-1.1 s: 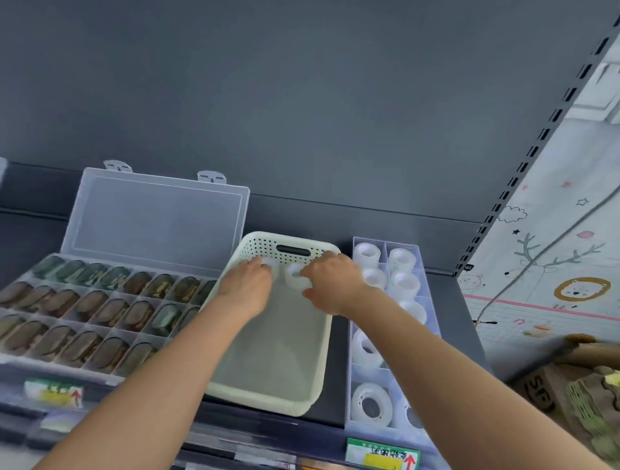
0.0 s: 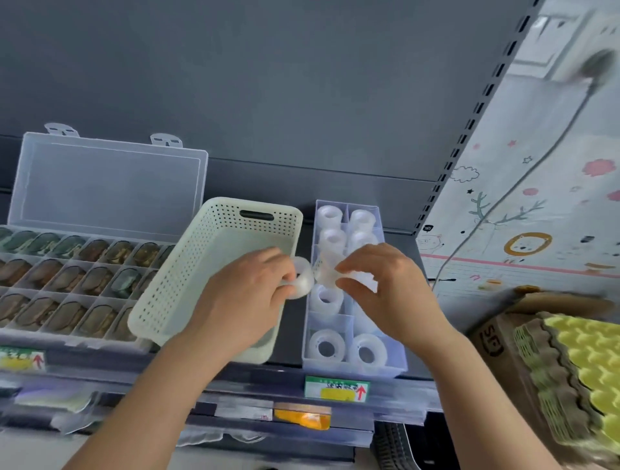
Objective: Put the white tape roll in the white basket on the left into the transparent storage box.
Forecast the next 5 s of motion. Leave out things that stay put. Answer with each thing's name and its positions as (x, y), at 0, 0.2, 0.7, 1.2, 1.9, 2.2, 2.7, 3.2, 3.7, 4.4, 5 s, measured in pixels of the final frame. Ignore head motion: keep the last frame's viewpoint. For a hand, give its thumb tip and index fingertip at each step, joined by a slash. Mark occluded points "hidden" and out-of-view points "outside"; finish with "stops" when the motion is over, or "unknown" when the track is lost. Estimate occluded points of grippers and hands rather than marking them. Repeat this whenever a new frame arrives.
white tape roll: (300, 277) (333, 324) (339, 341) (337, 340) hidden hidden hidden hidden hidden hidden hidden
white tape roll: (328, 270) (365, 317) (371, 345) (368, 346) (381, 347) (381, 347) (381, 347) hidden hidden hidden hidden
white perforated plastic basket: (221, 271) (221, 271) (221, 271) (221, 271) (221, 271) (226, 287) (173, 296) outside outside outside outside
left hand: (294, 276)/(290, 278) (327, 319)/(325, 321) (337, 337)/(336, 339) (331, 340)/(338, 341) (176, 286)/(169, 249) (167, 269)/(171, 257) (73, 300)/(90, 271) outside outside outside outside
right hand: (339, 280)/(336, 271) (372, 324)/(368, 314) (368, 355)/(368, 346) (368, 346)/(362, 348) (272, 280)/(293, 276) (292, 278)/(295, 278) (270, 273)/(256, 259) outside outside outside outside

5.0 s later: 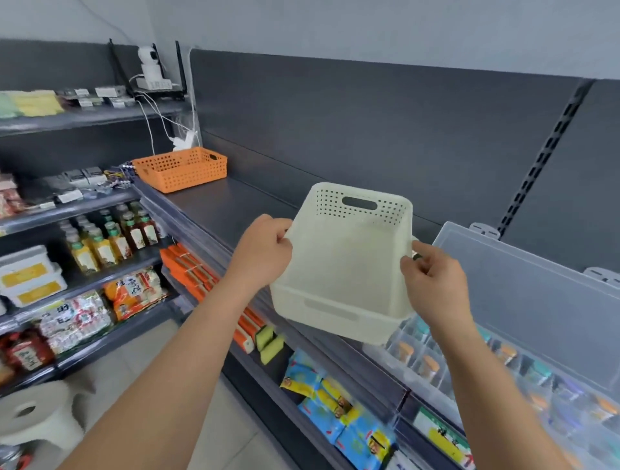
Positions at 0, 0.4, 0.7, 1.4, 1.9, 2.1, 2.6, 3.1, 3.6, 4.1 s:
white perforated plastic basket: (346, 262) (348, 228) (345, 224) (333, 226) (335, 239) (336, 239) (279, 207) (200, 176) (204, 167) (200, 165)
pale yellow plastic basket: (351, 251) (351, 251) (351, 251) (351, 251) (330, 294) (329, 295) (281, 263) (212, 225) (210, 211) (207, 208)
left hand: (277, 240)/(288, 245) (295, 210)/(309, 217) (306, 209)/(317, 203) (307, 209)/(305, 206) (320, 226)/(330, 210) (321, 228)/(331, 214) (262, 201)/(268, 186) (192, 171)/(198, 160) (195, 166)/(204, 155) (198, 168)/(204, 156)
right hand: (411, 260)/(403, 240) (404, 231)/(396, 224) (398, 236)/(398, 223) (387, 250)/(400, 249) (368, 248)/(394, 243) (367, 250)/(387, 247) (312, 212)/(325, 206) (228, 176)/(242, 173) (228, 171)/(237, 166) (217, 172)/(230, 168)

